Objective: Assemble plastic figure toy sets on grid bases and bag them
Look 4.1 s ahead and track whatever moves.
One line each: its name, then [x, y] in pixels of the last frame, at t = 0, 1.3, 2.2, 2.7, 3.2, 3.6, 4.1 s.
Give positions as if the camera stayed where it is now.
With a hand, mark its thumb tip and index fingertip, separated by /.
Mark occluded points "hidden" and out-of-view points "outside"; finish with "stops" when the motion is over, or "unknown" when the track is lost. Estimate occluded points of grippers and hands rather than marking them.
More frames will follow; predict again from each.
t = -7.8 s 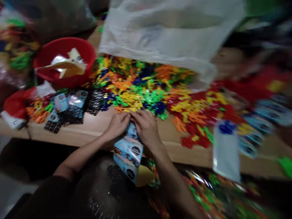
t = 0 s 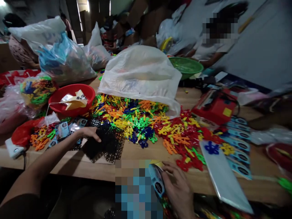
blue sticker sheet with yellow backing: [139, 189] [142, 185] [146, 189] [148, 191] [152, 186] [156, 180] [147, 178]
bunch of black grid bases: [104, 142] [111, 129] [110, 133] [115, 134] stops
black grid base: hidden hidden hidden [143, 148] [133, 148] stops
blue product label: hidden [152, 171] [157, 174] [162, 177] [163, 175] outside [157, 155]
left hand: [100, 143]/[101, 139] [119, 145]/[122, 134] [124, 144]/[127, 130] [143, 153]/[146, 138] [167, 158]/[161, 162] [166, 151]/[167, 155] [140, 156]/[141, 156]
right hand: [162, 169]/[160, 168] [162, 165]/[159, 164] [167, 169]/[164, 167] [172, 171]/[171, 170] [175, 172]/[169, 170] outside [161, 157]/[170, 165]

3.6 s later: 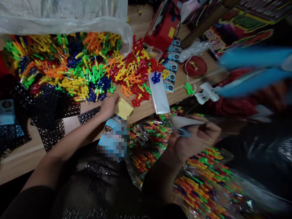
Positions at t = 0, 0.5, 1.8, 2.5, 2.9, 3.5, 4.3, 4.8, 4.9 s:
blue sticker sheet with yellow backing: [115, 131] [107, 135] [107, 135] [107, 135] [107, 135] [107, 135] [107, 135] [108, 132] [109, 131]
black grid base: [90, 114] [93, 113] [99, 114] [99, 113] [99, 113] [97, 113] [98, 113] [54, 82] [44, 87]
blue product label: [186, 125] [111, 110] [98, 114] [98, 113] [98, 113] [98, 113] [100, 113] [53, 79] [43, 86]
left hand: [120, 101]/[121, 104] [99, 118]/[100, 116] [90, 116]/[86, 105] [90, 114]/[87, 105] [89, 113]/[89, 107] [94, 119]/[93, 112] [102, 123]/[97, 107] [68, 103]/[51, 80] [69, 104]/[56, 84]
right hand: [186, 119]/[193, 125] [114, 111]/[123, 113] [106, 115]/[109, 119] [106, 115]/[108, 119] [105, 114]/[108, 118] [102, 115]/[110, 114] [111, 113]/[111, 110] [121, 117]/[121, 115] [124, 119]/[123, 117]

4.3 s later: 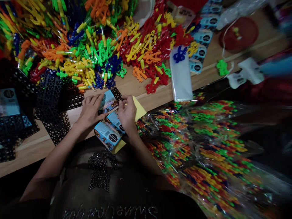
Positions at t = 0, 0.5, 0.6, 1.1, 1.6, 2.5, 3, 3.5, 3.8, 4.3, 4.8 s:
blue sticker sheet with yellow backing: [116, 126] [118, 123] [119, 122] [120, 119] [124, 115] [124, 113] [104, 112] [119, 100] [117, 99] stops
black grid base: [105, 102] [51, 65] [42, 72] [33, 81] stops
blue product label: [106, 102] [51, 61] [40, 70] [33, 81] stops
blue product label: hidden [124, 116] [125, 115] [123, 114] [131, 92] [130, 88] [122, 87] [128, 80] [183, 93] [128, 95] [75, 125]
blue product label: hidden hidden hidden hidden hidden hidden hidden hidden [118, 102] [110, 105] [110, 105]
left hand: [109, 112]/[104, 94] [71, 90]/[46, 61] [72, 91]/[54, 67] [126, 105]/[125, 105] [125, 93]/[129, 81] [132, 63]/[128, 77] [127, 64]/[123, 72] [124, 61]/[120, 70] [119, 65]/[121, 73] [53, 112]/[39, 109] [49, 128]/[54, 125]
right hand: [120, 101]/[119, 98] [132, 105]/[131, 103] [135, 107]/[134, 105] [129, 108]/[129, 106] [133, 90]/[132, 83] [134, 69]/[129, 70] [128, 73]/[128, 72] [137, 80]/[132, 81] [204, 89]/[206, 97] [134, 93]/[143, 93] [75, 118]/[82, 115]

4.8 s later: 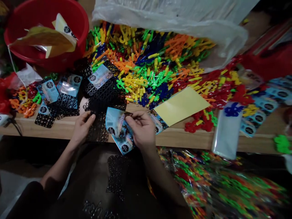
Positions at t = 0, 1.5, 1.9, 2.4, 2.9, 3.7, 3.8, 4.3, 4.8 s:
black grid base: [98, 127] [118, 120] [119, 119] [119, 111] [100, 26] [104, 45] stops
blue product label: [117, 122] [116, 121] [117, 116] [118, 107] [100, 31] [105, 45] stops
blue product label: [157, 123] [157, 123] [157, 123] [157, 123] [160, 119] [159, 121] [160, 121] [155, 120] [161, 119]
left hand: [97, 114]/[96, 113] [113, 127]/[117, 114] [115, 120]/[117, 115] [116, 117]/[117, 111] [117, 67]/[105, 44] [158, 118]/[166, 113] [165, 114]/[165, 112] [164, 105]/[156, 110] [153, 102]/[150, 104]
right hand: [125, 118]/[130, 118] [128, 111]/[128, 107] [131, 112]/[132, 104] [129, 120]/[129, 112] [148, 115]/[148, 111] [168, 113]/[169, 107] [166, 111]/[165, 106] [163, 111]/[163, 110] [170, 124]/[169, 125]

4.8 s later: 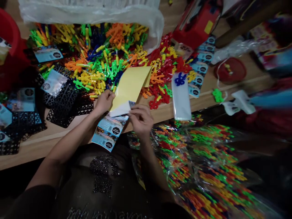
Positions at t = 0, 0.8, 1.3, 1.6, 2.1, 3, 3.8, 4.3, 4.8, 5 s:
black grid base: hidden [56, 108] [69, 122] [78, 124] [85, 119] [89, 117] [89, 108] [100, 113] [92, 113] [87, 108]
blue product label: [121, 110] [103, 113] [80, 116] [84, 114] [91, 113] [86, 114] [88, 107] [99, 112] [96, 115] [94, 116]
left hand: [115, 95]/[112, 98] [70, 107]/[53, 99] [67, 110]/[66, 113] [81, 114]/[84, 114] [81, 112]/[87, 109] [84, 120]/[90, 111] [83, 115]/[82, 105] [90, 118]/[91, 108] [99, 117]/[105, 116] [90, 116]/[104, 116]
right hand: [129, 112]/[129, 113] [111, 112]/[118, 111] [86, 114]/[95, 111] [89, 112]/[98, 110] [94, 111]/[102, 110] [91, 110]/[100, 103] [91, 119]/[95, 100] [118, 96]/[111, 108] [109, 99]/[105, 107] [100, 109]/[98, 109]

